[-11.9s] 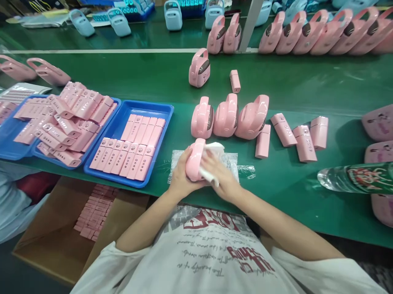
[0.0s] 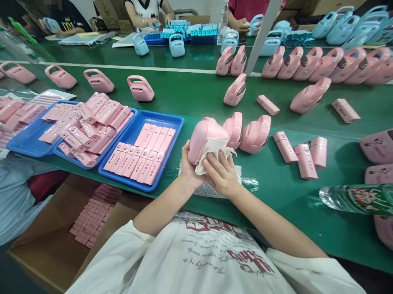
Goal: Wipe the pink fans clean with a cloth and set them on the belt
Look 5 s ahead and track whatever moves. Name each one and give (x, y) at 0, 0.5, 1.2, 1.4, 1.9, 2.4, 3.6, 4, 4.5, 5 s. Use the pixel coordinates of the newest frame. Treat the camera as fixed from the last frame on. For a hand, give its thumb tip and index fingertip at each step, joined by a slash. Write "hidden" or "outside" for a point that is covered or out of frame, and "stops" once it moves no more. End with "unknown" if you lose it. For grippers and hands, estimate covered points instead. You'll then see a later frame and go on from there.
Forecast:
white cloth: (214, 153) (277, 139) (300, 132) (260, 95) (205, 95) (260, 96) (217, 168) (207, 192) (222, 167) (223, 168)
pink fan with handle: (207, 140) (209, 137) (180, 72) (174, 76) (221, 87) stops
pink fan with handle: (141, 89) (141, 89) (141, 89) (141, 89) (149, 85) (157, 93) (203, 178) (202, 173) (203, 176) (204, 180)
small pink stick device: (285, 147) (285, 147) (288, 119) (247, 93) (201, 97) stops
left hand: (196, 141)/(222, 148) (201, 133)/(204, 131) (188, 87)/(174, 79) (181, 88)/(167, 83) (151, 84)/(152, 75) (153, 92)/(163, 93) (202, 183)/(213, 165) (200, 181)/(210, 165) (194, 177)/(205, 162) (212, 208)/(194, 171)
right hand: (204, 174)/(200, 164) (287, 126)/(271, 133) (285, 123)/(289, 134) (251, 99)/(258, 103) (198, 89)/(200, 94) (246, 94)/(248, 90) (214, 188)/(211, 168) (210, 199)/(205, 181) (223, 168)/(214, 163) (227, 165)/(215, 167)

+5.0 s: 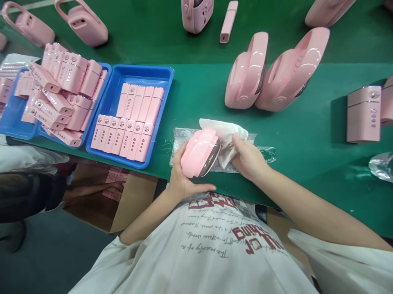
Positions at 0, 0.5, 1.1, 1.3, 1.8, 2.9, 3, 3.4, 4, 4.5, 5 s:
white cloth: (226, 137) (238, 151) (266, 116) (274, 122) (283, 123) (373, 110) (355, 122) (333, 137) (262, 10) outside (219, 97)
pink fan with handle: (200, 154) (213, 155) (213, 131) (218, 138) (221, 138) (193, 110) (179, 79) (159, 14) (152, 18) (167, 9) (167, 9)
pink fan with handle: (83, 23) (83, 23) (83, 23) (83, 23) (83, 23) (83, 23) (83, 23) (83, 23) (83, 23) (118, 23) (139, 24)
small pink stick device: (364, 114) (364, 114) (364, 114) (364, 114) (364, 114) (364, 114) (364, 114) (355, 102) (246, 18) (190, 27) (190, 27)
left hand: (210, 186)/(185, 144) (220, 163)/(218, 140) (224, 153)/(211, 121) (217, 161)/(220, 127) (204, 137)/(218, 128) (169, 94)/(195, 102) (173, 62)/(175, 62) (166, 26)/outside (144, 25)/(131, 13) (103, 12)/outside outside
right hand: (231, 132)/(215, 136) (236, 175)/(221, 154) (292, 110)/(263, 106) (286, 115)/(254, 119) (289, 125)/(255, 115) (352, 88)/(351, 104) unknown

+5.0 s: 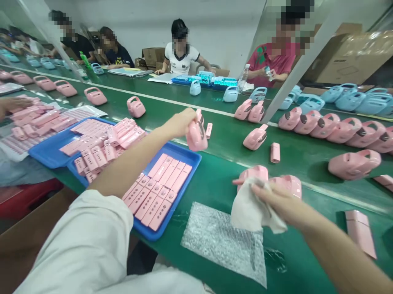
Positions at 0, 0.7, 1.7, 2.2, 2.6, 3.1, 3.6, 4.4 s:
white cloth: (253, 208) (241, 235) (305, 231) (328, 233) (241, 241) (270, 228) (291, 228) (267, 215)
pink fan with handle: (196, 135) (225, 173) stops
small pink stick device: hidden hidden (262, 232) (258, 229) (254, 229) (250, 230) (252, 235) (248, 232)
left hand: (189, 127)/(196, 126) (180, 161)/(181, 151) (242, 200)/(256, 222) (256, 223)/(253, 233) unknown
right hand: (247, 182)/(233, 182) (238, 225)/(225, 207) (310, 236)/(302, 209) (349, 246)/(339, 219) (246, 264)/(230, 245) (266, 243)/(254, 218) (308, 229)/(290, 217) (262, 234)/(260, 216)

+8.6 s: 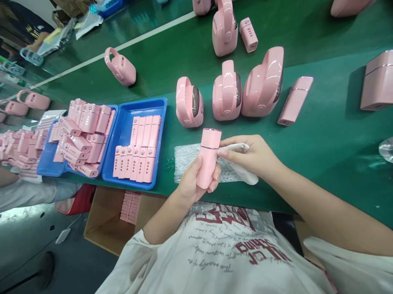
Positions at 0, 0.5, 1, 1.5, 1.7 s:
white cloth: (241, 163) (241, 163) (241, 163) (244, 167) (252, 134)
small pink stick device: (208, 158) (208, 158) (210, 157) (196, 156) (206, 159)
left hand: (202, 153)/(219, 162) (205, 154)/(219, 156) (208, 156)/(217, 162) (193, 150)/(209, 154) (201, 148)/(220, 156)
right hand: (214, 153)/(215, 150) (221, 150)/(222, 153) (218, 150)/(219, 152) (222, 149)/(226, 154) (257, 117)/(242, 121)

